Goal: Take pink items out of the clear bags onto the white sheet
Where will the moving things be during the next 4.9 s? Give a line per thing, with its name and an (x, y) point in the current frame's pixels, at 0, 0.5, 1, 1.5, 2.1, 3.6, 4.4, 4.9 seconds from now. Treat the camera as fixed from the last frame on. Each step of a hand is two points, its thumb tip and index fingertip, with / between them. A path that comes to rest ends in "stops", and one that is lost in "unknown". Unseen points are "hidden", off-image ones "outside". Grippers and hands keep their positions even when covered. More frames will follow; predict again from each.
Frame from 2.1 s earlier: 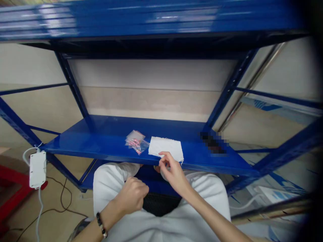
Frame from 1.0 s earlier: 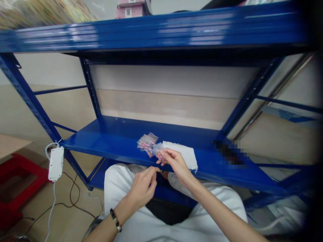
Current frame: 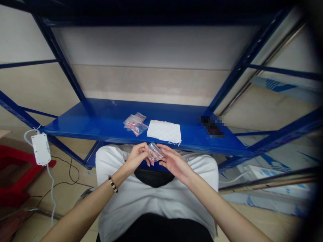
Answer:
small clear zip bag: (155, 152) (153, 151) (160, 156) (158, 160) (158, 160) stops
bunch of small pink pieces: (152, 159) (160, 154) (160, 160) (157, 166) (156, 165) hidden hidden hidden
left hand: (152, 151)/(148, 153) (148, 145)/(143, 144) (155, 155)/(154, 159) (161, 164)/(158, 165) (159, 160)/(159, 166) (158, 158)/(158, 167) (157, 158)/(157, 161) (156, 155)/(156, 159)
right hand: (162, 149)/(157, 144) (161, 152)/(157, 152) (160, 154)/(160, 157) (156, 158)/(156, 162) stops

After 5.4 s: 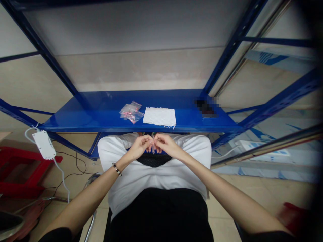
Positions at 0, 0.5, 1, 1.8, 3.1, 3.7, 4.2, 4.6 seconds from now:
small clear zip bag: (153, 143) (154, 142) (153, 142) (151, 140) (153, 134) (155, 138) (157, 140) (155, 143)
bunch of small pink pieces: hidden hidden hidden hidden (155, 137) (158, 144) (156, 147) (156, 148)
left hand: (154, 140)/(153, 145) (155, 141)/(153, 144) (154, 142)/(153, 144) (153, 147)/(152, 151) (147, 131)/(146, 136) (152, 140)/(152, 141) (152, 143)/(154, 144) (154, 146)/(157, 145)
right hand: (153, 140)/(155, 145) (153, 140)/(155, 144) (153, 140)/(156, 144) (156, 147)/(154, 139) (165, 127)/(154, 131) (164, 136)/(155, 138) (162, 138)/(155, 138) (161, 139)/(153, 139)

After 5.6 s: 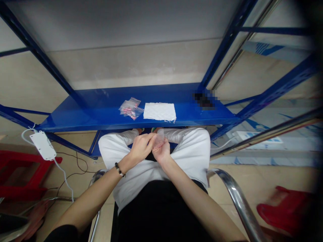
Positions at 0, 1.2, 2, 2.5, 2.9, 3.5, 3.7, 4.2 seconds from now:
left hand: (155, 137)/(159, 138) (157, 138)/(156, 143) (156, 141)/(164, 137) (157, 142)/(165, 130) (155, 137)/(156, 131) (158, 142)/(157, 148) (157, 144)/(155, 149) (155, 144)/(154, 147)

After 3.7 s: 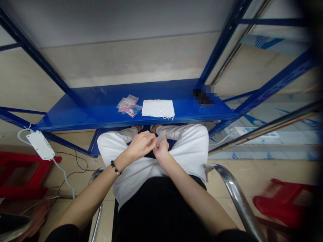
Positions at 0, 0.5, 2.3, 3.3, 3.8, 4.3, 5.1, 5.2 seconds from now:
small clear zip bag: (160, 138) (160, 137) (158, 135) (159, 135) (158, 132) stops

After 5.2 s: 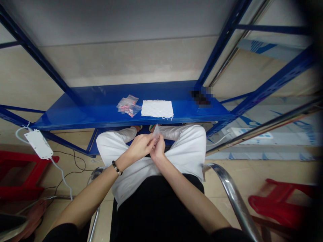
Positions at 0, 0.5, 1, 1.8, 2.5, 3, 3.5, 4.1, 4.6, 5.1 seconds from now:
small clear zip bag: (156, 132) (155, 135) (155, 137) (156, 136) (154, 137) (154, 139) (154, 138) (153, 135) stops
left hand: (155, 140)/(155, 144) (156, 141)/(153, 146) (155, 144)/(152, 148) (157, 141)/(154, 141) (155, 143)/(152, 147) (156, 142)/(155, 142) (156, 142)/(155, 138) (155, 139)/(155, 141) (155, 141)/(155, 139) (156, 140)/(156, 137)

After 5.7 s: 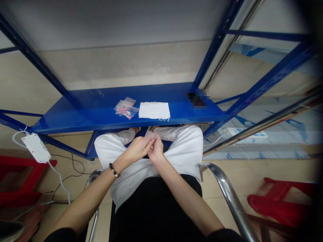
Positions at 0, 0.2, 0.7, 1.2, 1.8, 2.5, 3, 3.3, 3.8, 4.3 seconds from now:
small clear zip bag: (149, 136) (143, 131) (146, 135) (149, 138) (151, 138) (149, 138) (139, 130) (144, 134) (181, 109) hidden
left hand: (153, 141)/(156, 142) (151, 134)/(153, 138) (151, 136)/(152, 141) (152, 137)/(153, 142) (153, 139)/(153, 144) (153, 139)/(150, 146) (146, 128)/(148, 133) (156, 135)/(156, 139) (164, 154)/(164, 159) (160, 149)/(160, 154)
right hand: (155, 131)/(155, 139) (155, 131)/(156, 140) (163, 94)/(164, 100) (152, 88)/(154, 96) (146, 103)/(147, 106) (151, 92)/(152, 101) unknown

